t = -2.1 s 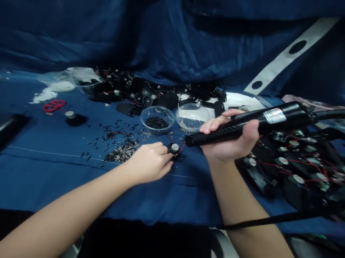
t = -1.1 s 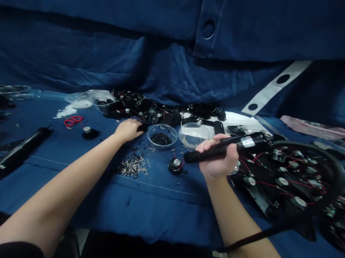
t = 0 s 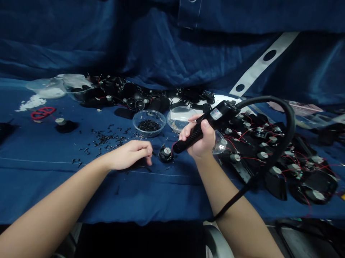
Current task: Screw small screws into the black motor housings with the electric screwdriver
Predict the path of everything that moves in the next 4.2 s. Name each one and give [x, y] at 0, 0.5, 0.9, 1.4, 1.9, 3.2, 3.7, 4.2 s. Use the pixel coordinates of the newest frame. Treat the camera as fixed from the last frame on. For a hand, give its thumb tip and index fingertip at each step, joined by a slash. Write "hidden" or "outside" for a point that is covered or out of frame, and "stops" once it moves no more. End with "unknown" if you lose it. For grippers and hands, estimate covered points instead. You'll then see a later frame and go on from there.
black electric screwdriver: [204, 127] [204, 128] [203, 127] [203, 127] [204, 126] [219, 124] [218, 126] [224, 125]
flat black plastic housing: [138, 162] [145, 158] [149, 155] [153, 156] [154, 156] [152, 155] stops
left hand: [153, 150]/[150, 158] [150, 163]/[159, 139] [151, 162]/[158, 150] [155, 159]/[163, 156] [156, 160]/[163, 158] [129, 137]/[131, 137] [120, 161]/[126, 168] [121, 165]/[122, 171]
right hand: [203, 119]/[192, 122] [202, 119]/[191, 121] [202, 119]/[190, 121] [202, 119]/[190, 120] [200, 119]/[188, 120] [227, 131]/[194, 122] [254, 102]/[208, 114] [258, 107]/[208, 115]

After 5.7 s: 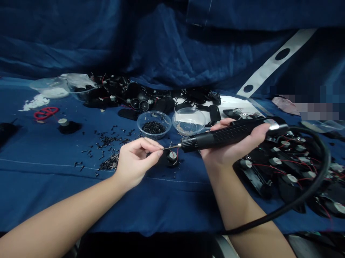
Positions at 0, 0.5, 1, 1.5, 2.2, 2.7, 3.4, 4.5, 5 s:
black electric screwdriver: [234, 133] [248, 134] [200, 119] [189, 116] [189, 113] [242, 114] [249, 130] [233, 134] [232, 133]
round black motor with silver cap and red wire: [172, 158] [172, 158] [173, 160] [173, 159] [173, 159] [173, 158] [161, 159] [164, 155] [168, 155]
left hand: [163, 152]/[158, 153] [161, 156]/[162, 155] [164, 154]/[164, 153] [166, 157]/[168, 150] [166, 167]/[166, 154] [165, 167]/[168, 150] [162, 175]/[166, 156] [164, 170]/[166, 142] [158, 165]/[159, 147]
right hand: [272, 125]/[223, 125] [269, 127]/[220, 123] [172, 132]/[181, 133] [166, 124]/[170, 123] [175, 117]/[173, 127] [282, 100]/[227, 93] [233, 123]/[226, 120] [218, 127]/[214, 125] [251, 119]/[228, 122]

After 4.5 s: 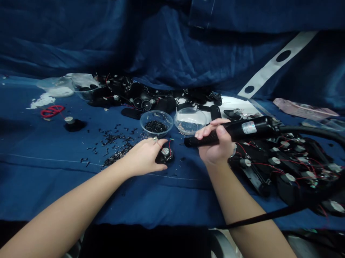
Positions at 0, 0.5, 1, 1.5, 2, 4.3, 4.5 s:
black electric screwdriver: [232, 133] [232, 133] [236, 132] [238, 139] [202, 206] [185, 177] [188, 173]
round black motor with silver cap and red wire: [165, 153] [169, 153] [170, 154] [175, 143] hidden hidden hidden
flat black plastic housing: [160, 156] [158, 154] [157, 154] [162, 147] hidden hidden hidden
left hand: [165, 167]/[167, 140] [160, 163]/[161, 146] [156, 165]/[156, 149] [164, 156]/[162, 140] [162, 195]/[172, 167] [170, 181]/[169, 161] [172, 181]/[171, 160]
right hand: [218, 126]/[214, 125] [250, 119]/[228, 122] [246, 120]/[226, 122] [220, 137]/[212, 126] [164, 219]/[149, 160] unknown

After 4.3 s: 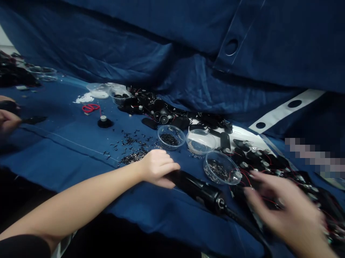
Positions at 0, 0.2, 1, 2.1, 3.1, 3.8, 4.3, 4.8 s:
black electric screwdriver: [193, 188] [195, 185] [213, 159] [212, 157] [225, 163] [225, 164] [224, 163] [229, 172]
round black motor with silver cap and red wire: [105, 122] [105, 122] hidden [172, 166] stops

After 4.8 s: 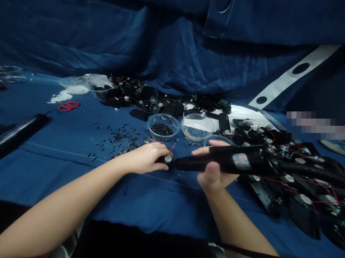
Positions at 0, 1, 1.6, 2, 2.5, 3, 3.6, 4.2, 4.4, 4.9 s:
black electric screwdriver: [229, 161] [224, 160] [237, 161] [226, 160] [238, 159] [226, 157] [223, 154] stops
left hand: [167, 168]/[172, 158] [156, 132]/[159, 132] [163, 127]/[164, 128] [156, 157]/[155, 161] [161, 148]/[161, 147] [159, 155]/[160, 157] [158, 161]/[159, 165] [154, 157]/[161, 159] [152, 156]/[156, 157] [153, 170]/[153, 176]
right hand: [211, 161]/[210, 142] [211, 163]/[208, 143] [225, 162]/[216, 144] [211, 164]/[205, 150] [229, 163]/[216, 147] [212, 163]/[205, 145] [210, 157]/[200, 147] [210, 158]/[205, 142] stops

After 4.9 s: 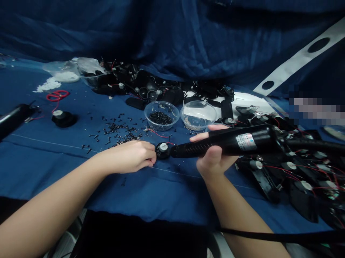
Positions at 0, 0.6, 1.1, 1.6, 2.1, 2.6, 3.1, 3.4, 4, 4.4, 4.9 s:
black electric screwdriver: [229, 142] [228, 143] [228, 143] [228, 142] [227, 141] [228, 142] [227, 143] [227, 142] [227, 143] [230, 143] [242, 137]
left hand: [152, 161]/[152, 167] [154, 155]/[157, 150] [156, 144]/[159, 146] [157, 150]/[158, 153] [160, 154]/[160, 157] [158, 154]/[159, 158] [156, 152]/[157, 156] [153, 151]/[157, 153] [157, 159]/[156, 159] [153, 152]/[155, 154] [152, 135]/[153, 136]
right hand: [213, 147]/[209, 128] [212, 148]/[206, 132] [213, 147]/[205, 131] [213, 146]/[203, 133] [214, 145]/[204, 130] [213, 146]/[205, 129] [210, 147]/[201, 133] [214, 145]/[206, 128] [212, 145]/[202, 131] [224, 141]/[215, 127] [273, 126]/[237, 123]

